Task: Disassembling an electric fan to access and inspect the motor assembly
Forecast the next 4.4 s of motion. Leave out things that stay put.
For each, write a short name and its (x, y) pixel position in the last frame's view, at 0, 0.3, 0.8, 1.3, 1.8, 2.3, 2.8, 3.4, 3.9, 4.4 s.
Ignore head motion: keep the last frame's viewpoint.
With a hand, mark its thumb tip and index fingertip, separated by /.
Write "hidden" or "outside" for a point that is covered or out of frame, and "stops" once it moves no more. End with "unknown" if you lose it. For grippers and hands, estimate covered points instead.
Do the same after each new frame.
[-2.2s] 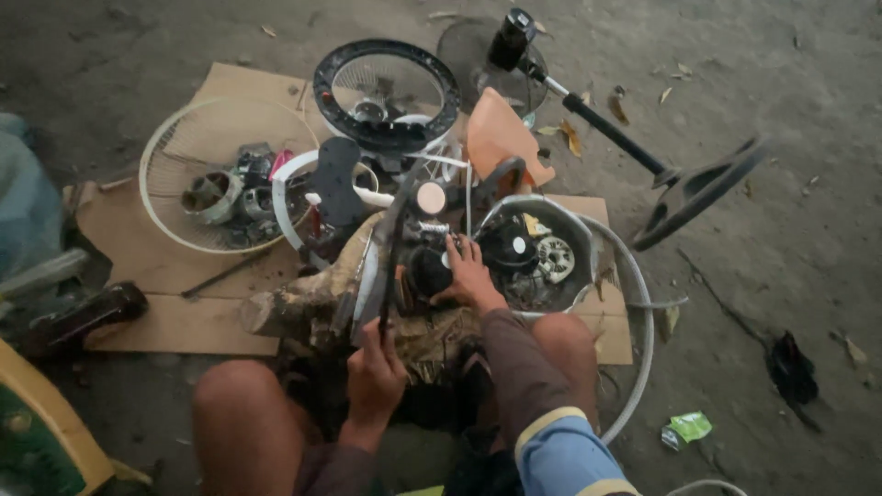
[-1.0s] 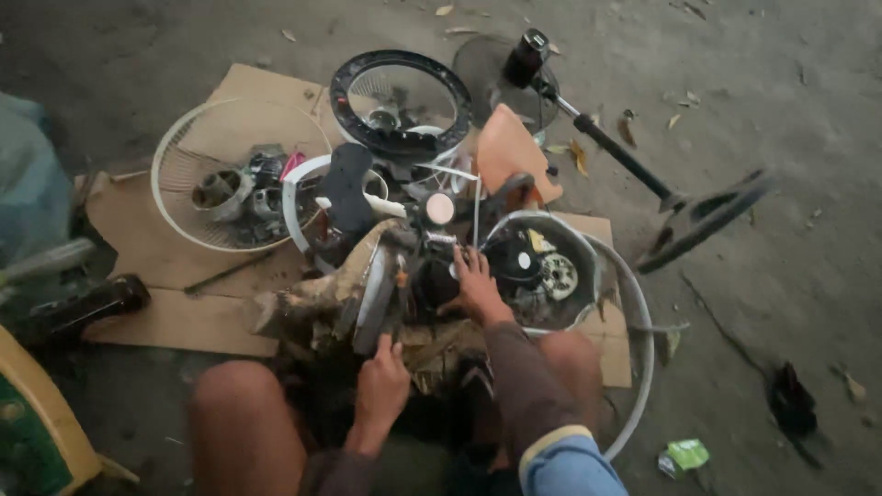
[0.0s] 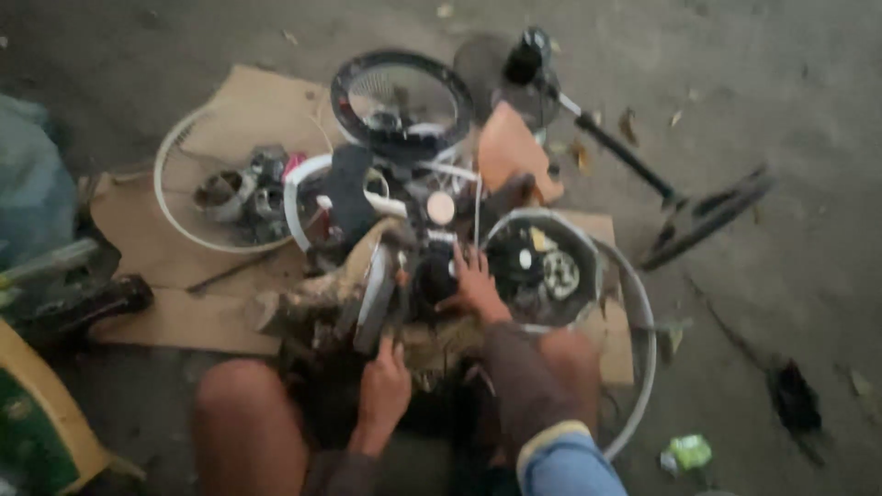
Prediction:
left hand: (402, 352)/(393, 340) (402, 354)/(392, 344) (403, 351)/(400, 342) (402, 352)/(402, 362) (406, 347)/(396, 338) (402, 347)/(401, 360) (405, 345)/(400, 350) (401, 335)/(400, 336) (403, 326)/(403, 330) (405, 346)/(398, 344)

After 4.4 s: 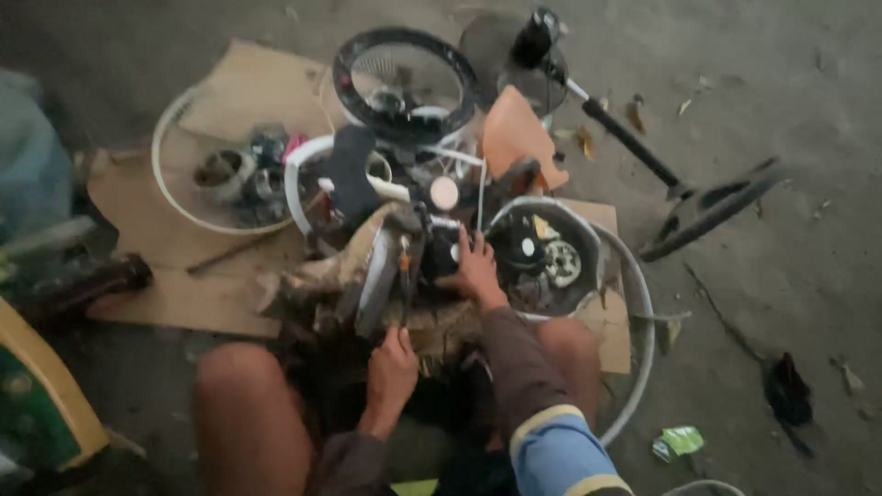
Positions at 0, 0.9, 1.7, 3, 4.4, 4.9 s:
dark metal hammer: (409, 269) (397, 258) (402, 249) (407, 252) (407, 260) (400, 249)
left hand: (408, 334)/(401, 332) (396, 321)/(399, 332) (402, 325)/(393, 309) (397, 313)/(410, 318) (406, 322)/(395, 315) (399, 311)/(403, 328)
right hand: (442, 281)/(462, 226) (441, 284)/(465, 226) (443, 277)/(465, 221) (444, 287)/(463, 226) (445, 290)/(463, 229) (433, 270)/(489, 237)

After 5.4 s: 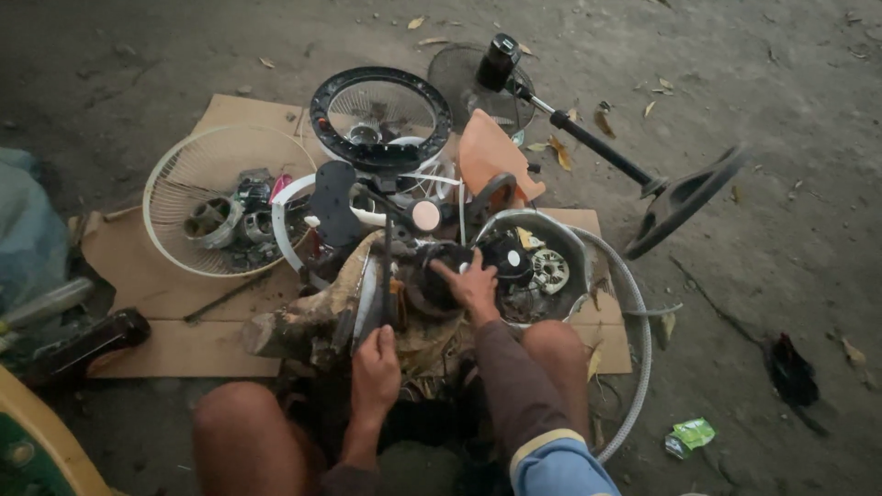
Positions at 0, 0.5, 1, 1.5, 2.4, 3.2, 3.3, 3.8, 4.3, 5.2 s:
dark metal hammer: (386, 273) (393, 277) (392, 283) (399, 276) (369, 249) (386, 286) (392, 268) (397, 286) (394, 284) (394, 292)
black fan motor housing: (442, 274) (423, 276) (428, 273) (430, 268) (433, 269) stops
left hand: (387, 331)/(392, 350) (388, 335)/(392, 354) (390, 346)/(393, 354) (397, 339)/(399, 356) (385, 334)/(387, 329) (392, 343)/(395, 362) (396, 334)/(387, 331) (404, 341)/(407, 344) (402, 345)/(399, 347) (396, 355)/(397, 377)
right hand: (433, 265)/(480, 250) (429, 307)/(431, 250) (425, 305)/(441, 243) (422, 301)/(444, 242) (428, 300)/(446, 242) (432, 301)/(446, 242) (435, 297)/(448, 245) (435, 301)/(444, 245) (433, 297)/(442, 238) (435, 299)/(449, 241)

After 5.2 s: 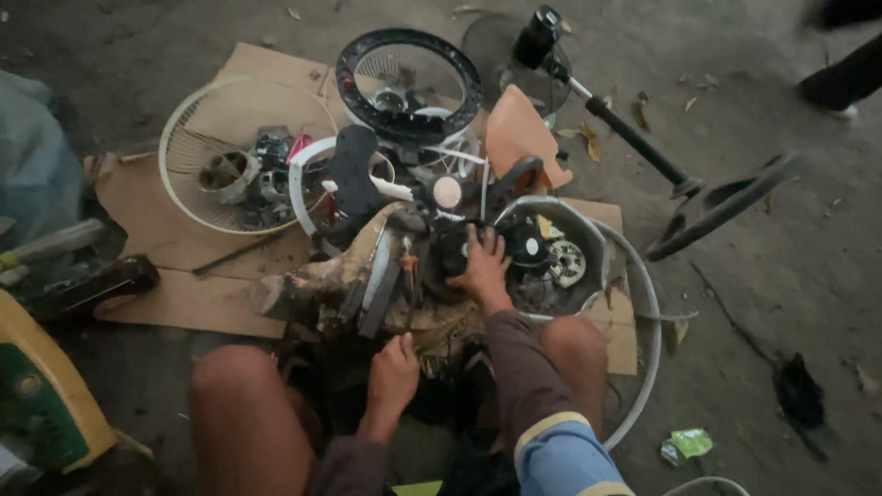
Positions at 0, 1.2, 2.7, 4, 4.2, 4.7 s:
dark metal hammer: (412, 273) (406, 258) (416, 260) (368, 272) (350, 269) (345, 265)
black fan motor housing: (458, 252) (460, 256) (446, 221) (520, 202) (518, 201) (496, 201)
left hand: (408, 337)/(406, 358) (404, 323)/(407, 322) (427, 280)/(413, 256) (390, 267)/(385, 265) (363, 260)/(355, 260) (364, 275)/(350, 266)
right hand: (450, 282)/(473, 225) (446, 280)/(473, 227) (482, 212)/(455, 211) (537, 219)/(496, 214) (530, 219)/(489, 214) (517, 218)/(473, 217)

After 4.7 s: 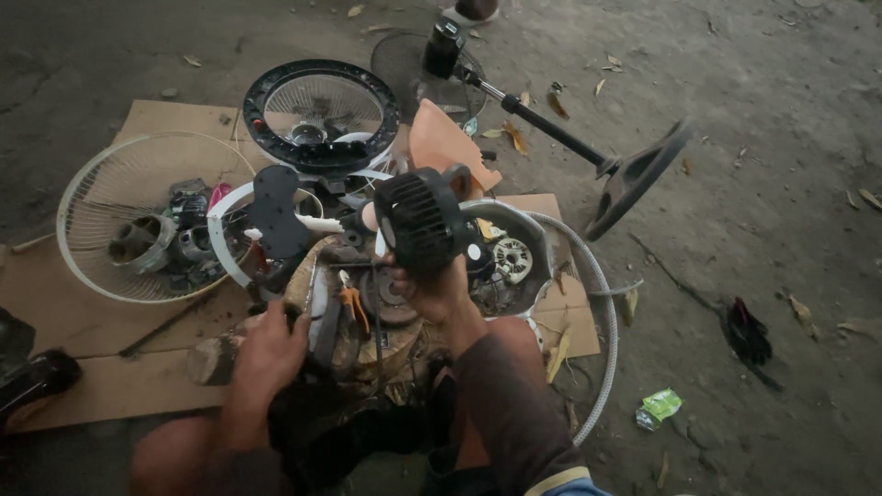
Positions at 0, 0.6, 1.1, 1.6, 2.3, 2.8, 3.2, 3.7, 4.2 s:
dark metal hammer: (283, 314) hidden hidden hidden (357, 298) (359, 293) (329, 253) (336, 247) (331, 275)
black fan motor housing: (420, 220) (342, 268) (365, 294) (359, 291) (414, 257) (400, 281) (400, 266) stops
left hand: (304, 320)/(289, 314) (376, 305)/(286, 241) (393, 331)/(330, 256) (350, 293)/(313, 248) (376, 357)/(365, 341) (374, 357)/(368, 350) (335, 312)/(350, 319) (336, 345)/(346, 337) (340, 352)/(331, 342)
right hand: (444, 232)/(401, 240) (382, 253)/(373, 274) (388, 273)/(374, 254) (386, 259)/(360, 273) (376, 275)/(438, 227) (401, 279)/(429, 251) (398, 288)/(426, 254) (396, 294)/(418, 258) (395, 296)/(427, 264)

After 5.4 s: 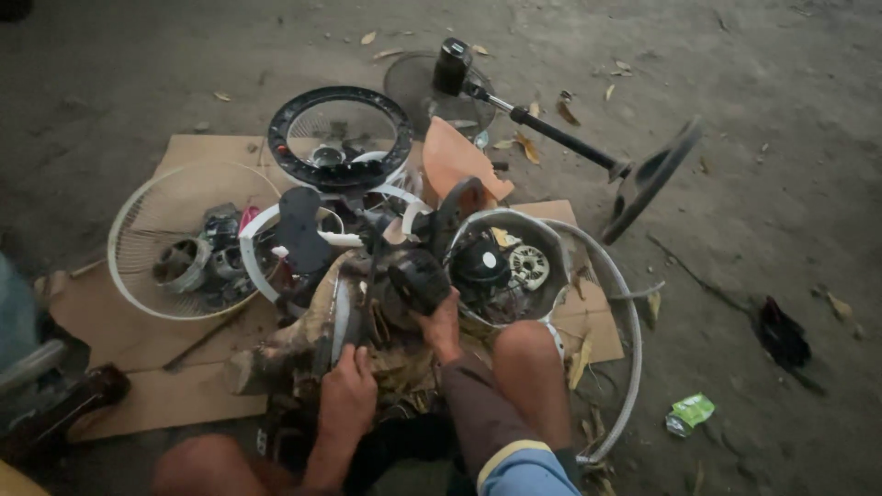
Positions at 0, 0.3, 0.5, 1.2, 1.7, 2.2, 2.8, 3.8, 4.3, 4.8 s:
dark metal hammer: (362, 303) (367, 305) (367, 304) (331, 271) (359, 274) (366, 305) (369, 303) (375, 281) (358, 303) (362, 297)
black fan motor housing: (418, 281) (415, 266) (421, 266) (414, 271) (413, 268) (416, 273) (408, 267) stops
left hand: (365, 353)/(363, 371) (364, 360)/(360, 372) (364, 356)/(362, 367) (343, 354)/(347, 350) (360, 355)/(352, 342) (372, 357)/(364, 345) (367, 363)/(364, 338) (374, 356)/(365, 338) (362, 354)/(355, 334) (361, 356)/(362, 346)
right hand: (409, 307)/(422, 279) (398, 290)/(442, 253) (405, 292)/(435, 260) (404, 300)/(433, 265) (402, 298)/(426, 263) (406, 304)/(427, 269) (398, 294)/(434, 265) (399, 288)/(427, 253) (400, 294)/(430, 266) (405, 295)/(425, 261)

